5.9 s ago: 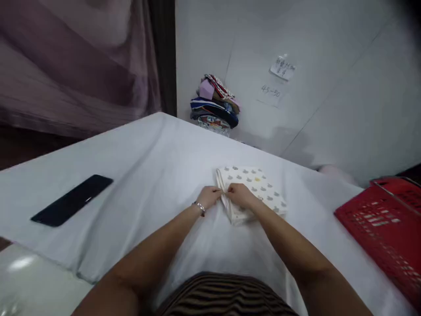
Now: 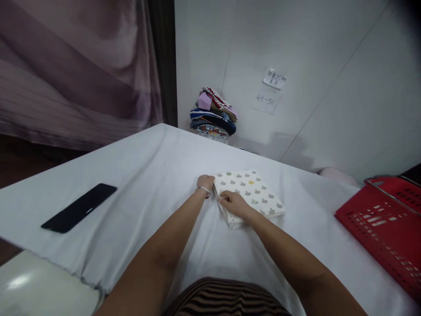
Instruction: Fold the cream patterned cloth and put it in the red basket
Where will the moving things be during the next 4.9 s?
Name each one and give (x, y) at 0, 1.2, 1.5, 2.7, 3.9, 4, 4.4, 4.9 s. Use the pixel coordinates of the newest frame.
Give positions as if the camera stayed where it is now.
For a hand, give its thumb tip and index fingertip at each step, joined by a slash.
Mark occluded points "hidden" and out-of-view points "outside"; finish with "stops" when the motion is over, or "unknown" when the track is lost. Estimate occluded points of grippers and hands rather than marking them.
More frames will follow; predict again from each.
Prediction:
cream patterned cloth: (249, 195) (250, 196) (251, 195) (252, 204) (255, 215) (257, 216) (260, 220) (260, 219)
left hand: (213, 178)/(215, 182) (233, 185)/(229, 174) (233, 187)/(226, 176) unknown
right hand: (220, 200)/(220, 198) (224, 240)/(224, 215) (225, 245)/(221, 223) (270, 203)/(270, 201) (266, 194)/(263, 194) (269, 192)/(266, 198) (272, 196)/(268, 202) (275, 201)/(270, 200)

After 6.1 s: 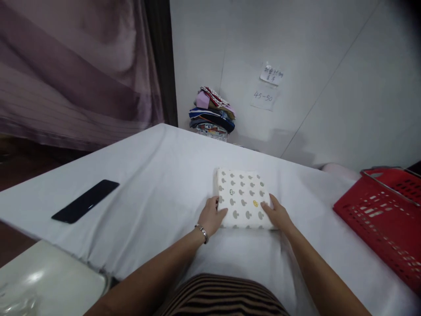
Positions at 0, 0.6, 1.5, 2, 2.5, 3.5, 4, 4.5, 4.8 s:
cream patterned cloth: (243, 199) (242, 196) (238, 199) (239, 203) (241, 203) (250, 139) (234, 182) stops
left hand: (225, 209)/(220, 199) (223, 219)/(220, 211) (222, 209)/(216, 213) (229, 183)/(225, 176) (222, 171)/(214, 167) (229, 134)/(227, 112) (210, 202)/(219, 197) (222, 201)/(222, 198) (231, 200)/(230, 199)
right hand: (263, 202)/(270, 194) (217, 182)/(217, 174) (215, 179)/(217, 171) (238, 178)/(241, 171) (252, 174)/(257, 171) (281, 142)/(289, 122) (259, 206)/(254, 197) (262, 206)/(256, 199) (255, 201)/(251, 200)

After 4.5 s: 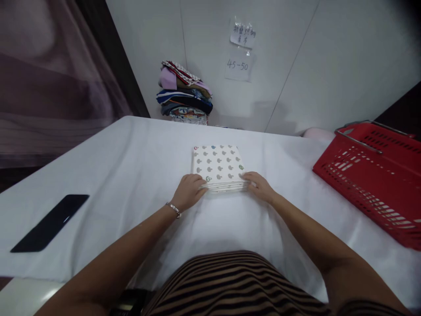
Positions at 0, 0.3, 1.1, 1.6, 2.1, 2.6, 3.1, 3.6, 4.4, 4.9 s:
left hand: (206, 189)/(207, 185) (216, 185)/(216, 185) (214, 180)/(215, 184) (216, 185)/(214, 188) (217, 187)/(217, 188) (216, 181)/(215, 186) (217, 186)/(215, 189) (216, 190)/(216, 190) (217, 190)/(220, 185) (212, 193)/(220, 188)
right hand: (247, 185)/(240, 179) (240, 181)/(236, 181) (238, 184)/(234, 180) (239, 185)/(234, 183) (238, 188)/(233, 185) (240, 188)/(233, 184) (241, 187)/(235, 184) (241, 191)/(235, 186) (245, 189)/(235, 183) (245, 193)/(236, 188)

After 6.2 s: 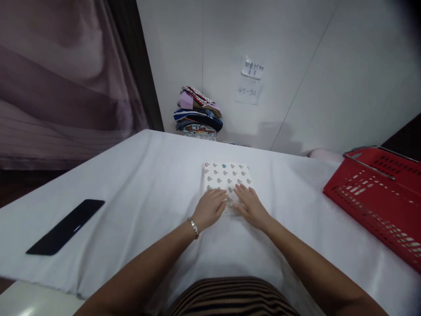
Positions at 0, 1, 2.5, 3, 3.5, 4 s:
cream patterned cloth: (228, 182) (227, 190) (233, 197) (250, 196) (248, 194) (242, 192)
left hand: (224, 203)/(229, 196) (220, 177)/(215, 169) (214, 188)/(213, 191) (235, 198)/(232, 197) (244, 194)/(237, 193) (243, 190)/(233, 189)
right hand: (236, 205)/(233, 189) (232, 172)/(238, 165) (250, 184)/(245, 190) (260, 179)/(257, 174) (256, 180)/(250, 170) (245, 186)/(241, 177)

